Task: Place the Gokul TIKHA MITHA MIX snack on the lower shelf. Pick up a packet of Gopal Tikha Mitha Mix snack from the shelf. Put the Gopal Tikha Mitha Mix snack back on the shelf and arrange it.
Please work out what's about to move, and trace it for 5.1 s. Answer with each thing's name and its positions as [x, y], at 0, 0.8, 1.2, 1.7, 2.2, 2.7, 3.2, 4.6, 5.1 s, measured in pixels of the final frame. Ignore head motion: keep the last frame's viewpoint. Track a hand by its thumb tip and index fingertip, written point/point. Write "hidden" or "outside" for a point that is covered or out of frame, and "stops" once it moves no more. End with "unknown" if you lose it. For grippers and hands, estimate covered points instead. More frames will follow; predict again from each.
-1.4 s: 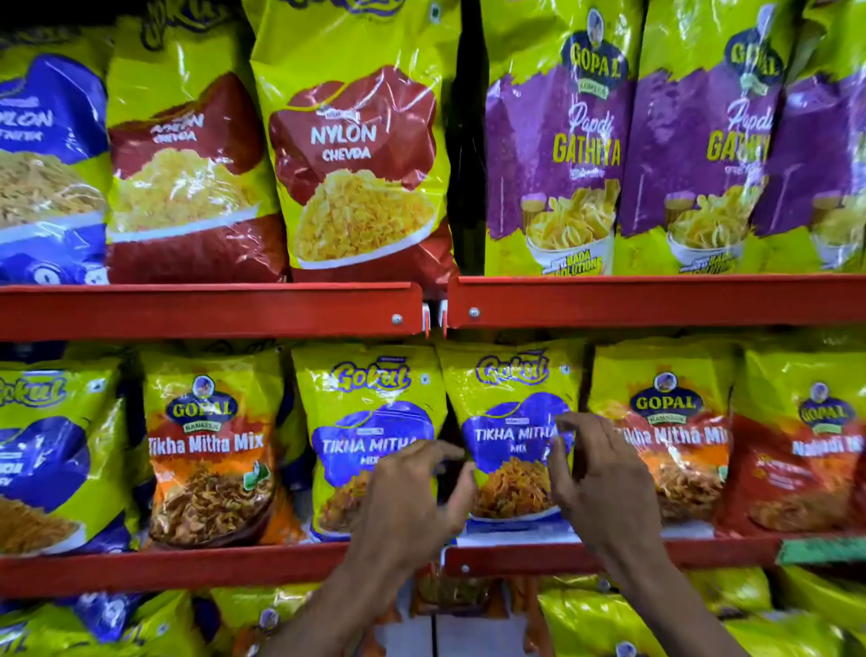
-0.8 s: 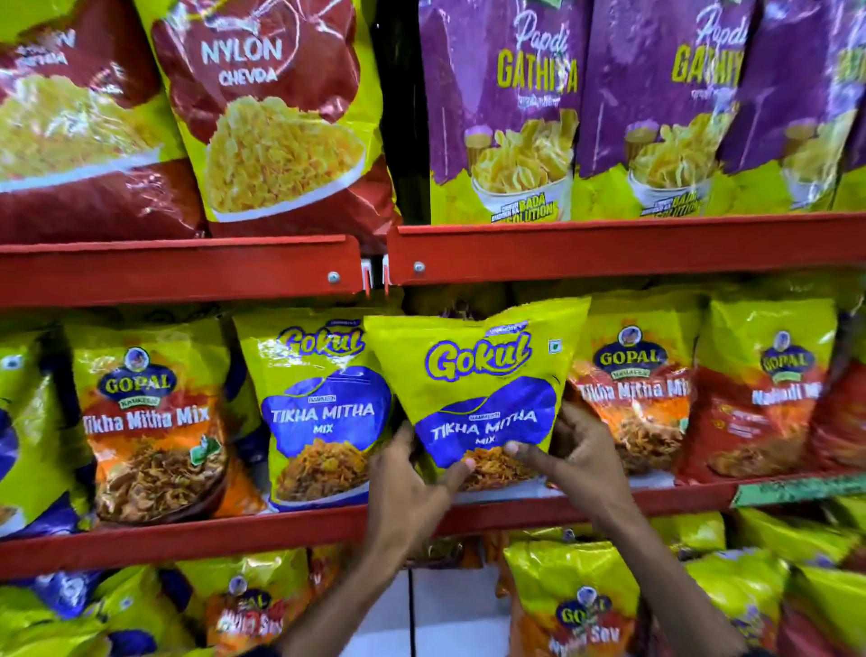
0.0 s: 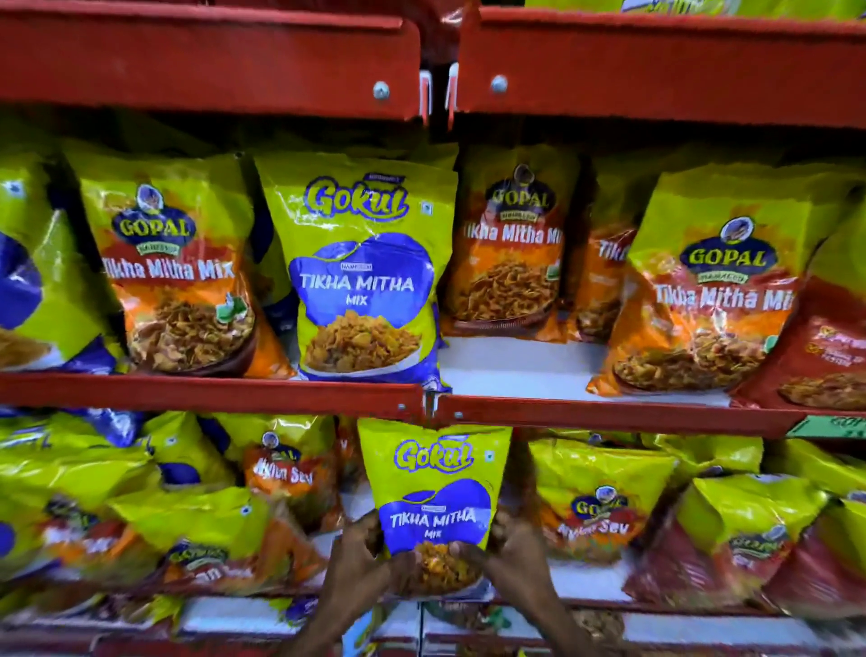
green and blue Gokul Tikha Mitha Mix packet: [434, 509] [425, 470] stops
green and orange Gopal Tikha Mitha Mix packet: [173, 265] [173, 265] [173, 265] [180, 271] [264, 291] [487, 321] [535, 287] [533, 279] [527, 280]
left hand: [413, 564]/[411, 515] [339, 416]/[327, 349] [191, 323]/[128, 252] [172, 322]/[161, 304] [223, 387]/[212, 356] [461, 384]/[444, 364] [524, 322]/[506, 316] [515, 281]/[526, 213] [490, 375]/[492, 318]
right hand: [454, 558]/[461, 529] [404, 378]/[409, 311] [227, 324]/[238, 247] [190, 323]/[216, 298] [293, 393]/[314, 335] [509, 392]/[526, 352] [549, 323]/[562, 297] [564, 271]/[576, 206] [539, 363]/[550, 308]

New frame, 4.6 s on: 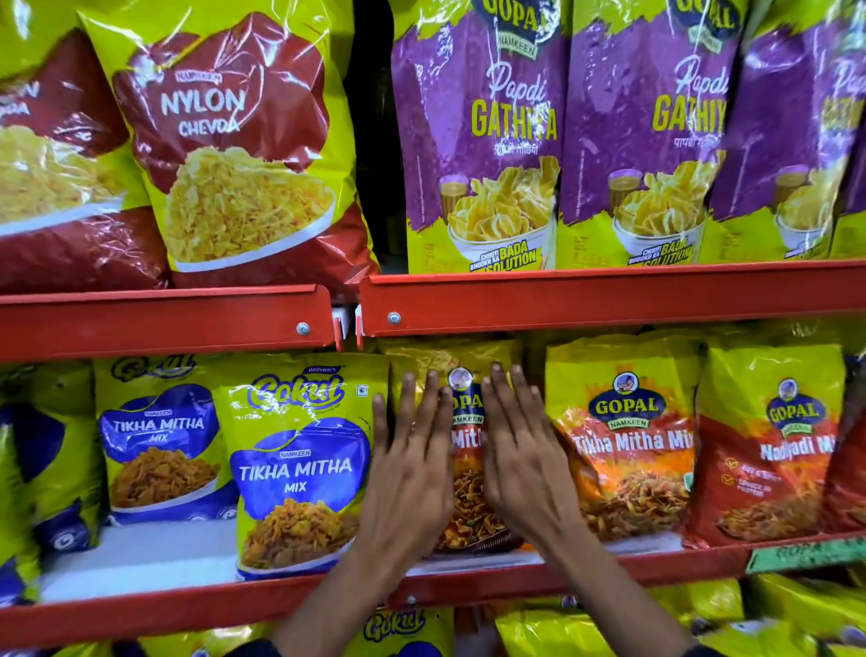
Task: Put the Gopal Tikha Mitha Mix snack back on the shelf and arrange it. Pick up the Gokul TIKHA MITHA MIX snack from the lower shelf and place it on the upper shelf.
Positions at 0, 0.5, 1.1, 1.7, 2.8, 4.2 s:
green and blue Gokul Tikha Mitha Mix packet: [402, 637] [402, 637] outside outside [137, 473] [34, 489]
left hand: [447, 449]/[447, 388] [433, 553]/[429, 490] outside outside [76, 516]/[81, 507] [89, 481]/[90, 414]
right hand: [488, 435]/[489, 378] [481, 531]/[482, 472] outside outside [123, 518]/[159, 491] [132, 470]/[105, 396]

